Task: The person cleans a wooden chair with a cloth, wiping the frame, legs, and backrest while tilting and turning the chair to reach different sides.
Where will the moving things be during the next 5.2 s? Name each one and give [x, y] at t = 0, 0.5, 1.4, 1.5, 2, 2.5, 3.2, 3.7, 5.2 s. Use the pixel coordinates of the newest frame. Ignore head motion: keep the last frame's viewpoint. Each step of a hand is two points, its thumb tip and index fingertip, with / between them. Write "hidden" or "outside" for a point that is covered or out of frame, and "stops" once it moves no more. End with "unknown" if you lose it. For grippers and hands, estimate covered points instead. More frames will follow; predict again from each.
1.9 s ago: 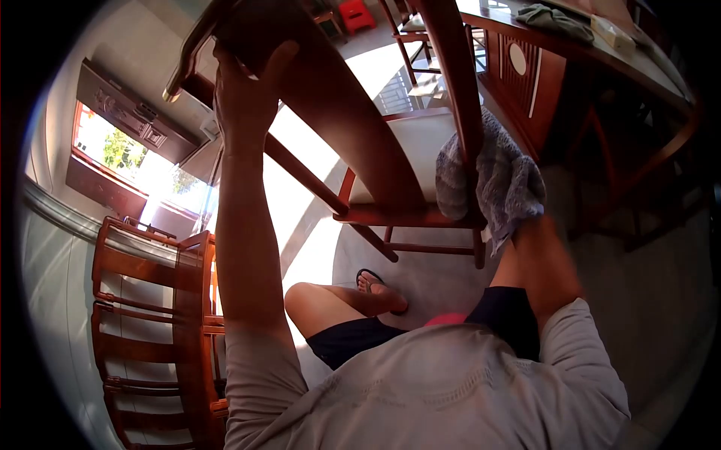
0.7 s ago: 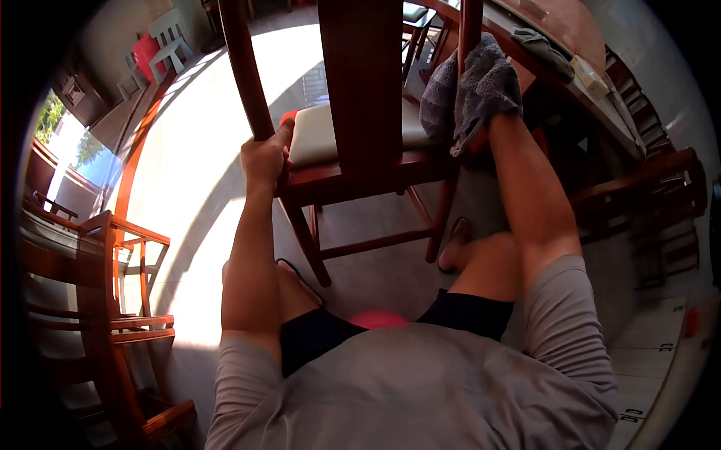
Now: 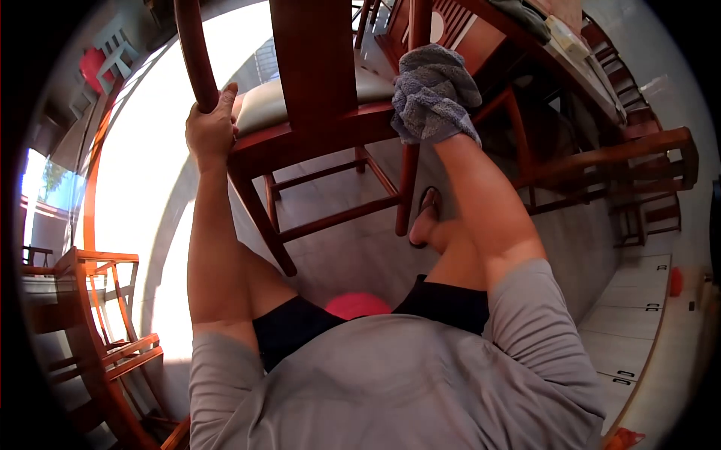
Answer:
wooden chair with padded seat: [323, 118] [320, 103] [311, 112] [311, 112] [309, 113] [311, 117] stops
gray cleaning cloth: [435, 94] [437, 119] [430, 135] [430, 138] [424, 136] [423, 129] [426, 160] stops
right hand: [409, 68]/[420, 60] [433, 86]/[444, 83] [428, 115]/[437, 105] [425, 115]/[435, 105] [429, 115]/[440, 104] [420, 103]/[434, 94] [441, 136]/[450, 137] [417, 145]/[423, 132] [437, 140]/[445, 137]

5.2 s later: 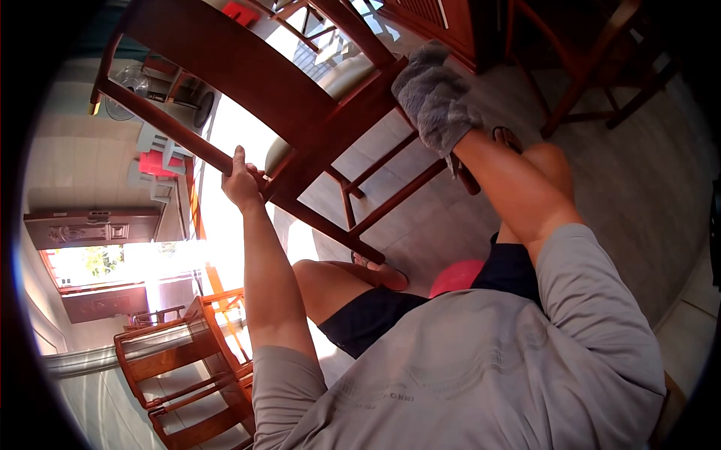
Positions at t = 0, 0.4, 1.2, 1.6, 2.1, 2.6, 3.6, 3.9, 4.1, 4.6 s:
wooden chair with padded seat: [311, 126] [312, 125] [312, 125] [313, 122] [312, 124] [310, 126] [318, 130] [320, 129] [321, 130] [324, 133]
right hand: [435, 75]/[442, 67] [428, 92]/[437, 79] [435, 96]/[439, 87] [416, 93]/[416, 85] [412, 76]/[420, 69] [417, 93]/[426, 89] [412, 79]/[428, 68] [413, 89]/[422, 81] [407, 98]/[414, 92] [419, 82]/[423, 72]

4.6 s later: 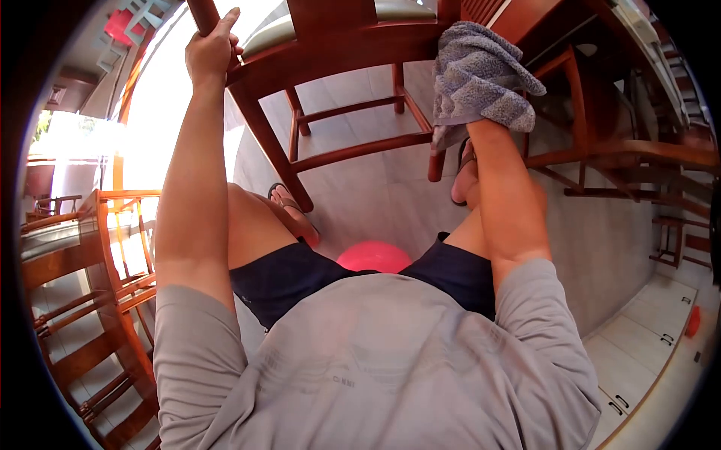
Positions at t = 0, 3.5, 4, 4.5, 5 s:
gray cleaning cloth: [480, 79] hidden hidden [382, 150] [306, 162]

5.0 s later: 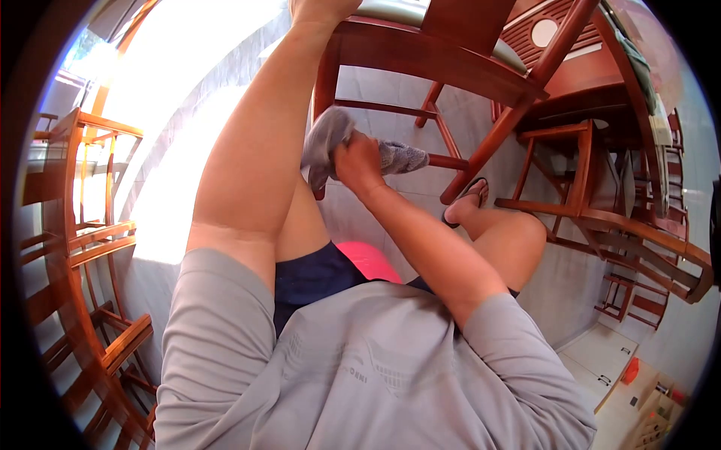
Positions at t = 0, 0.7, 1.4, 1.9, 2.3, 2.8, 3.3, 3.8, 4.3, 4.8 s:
wooden chair with padded seat: [451, 54] [441, 49] [459, 55] [458, 54] [459, 61] [460, 53] [470, 55] [470, 68] [464, 64] [472, 62]
gray cleaning cloth: [349, 148] [319, 117] [524, 142] [370, 107] [422, 143] [444, 114] [372, 101] [529, 134] [355, 76] [354, 63]
left hand: outside outside outside outside [371, 14]/[353, 0] outside outside [373, 5]/[367, 8] outside outside
right hand: [336, 141]/[342, 137] [311, 93]/[308, 80] [498, 125]/[509, 111] [309, 119]/[312, 103] [411, 152]/[419, 132] [400, 91]/[416, 76] [331, 97]/[350, 71] [520, 106]/[526, 104] [297, 101]/[289, 78] [307, 91]/[299, 57]

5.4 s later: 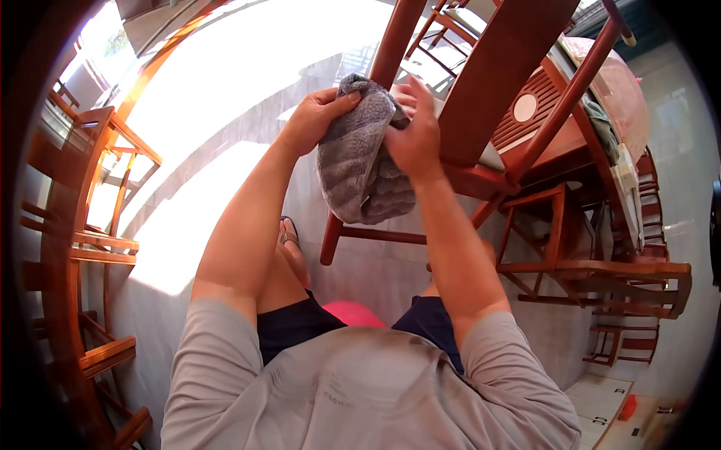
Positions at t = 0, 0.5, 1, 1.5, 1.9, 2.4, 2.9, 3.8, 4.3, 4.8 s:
wooden chair with padded seat: [462, 148] [461, 157] [465, 158] [439, 147] [417, 147] [416, 152] [414, 157] [417, 154] [418, 158] [418, 162]
gray cleaning cloth: [363, 152] [363, 148] [364, 158] [375, 144] [337, 184] [351, 165] [341, 185] [346, 175] [354, 169] [351, 168]
left hand: [356, 95]/[363, 97] [383, 188]/[378, 165] [351, 154]/[337, 138] [367, 160]/[334, 140] [352, 201]/[342, 184] [372, 167]/[360, 150] [372, 190]/[367, 177] [351, 165]/[346, 147] [372, 161]/[360, 139] [372, 165]/[359, 142]
right hand: [376, 122]/[397, 83] [369, 115]/[381, 87] [361, 116]/[380, 88] [373, 18]/[388, 25] outside/[390, 8] outside/[392, 2] stops

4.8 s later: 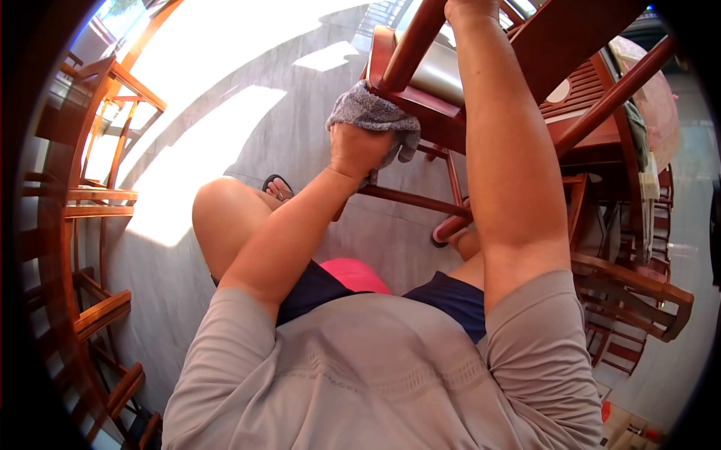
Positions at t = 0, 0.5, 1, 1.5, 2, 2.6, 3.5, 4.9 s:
left hand: [401, 117]/[388, 90] [398, 115]/[390, 90] [395, 112]/[385, 89] [409, 114]/[393, 88] [395, 114]/[384, 93] [384, 111]/[376, 96] [394, 113]/[388, 93] [380, 111]/[372, 96]

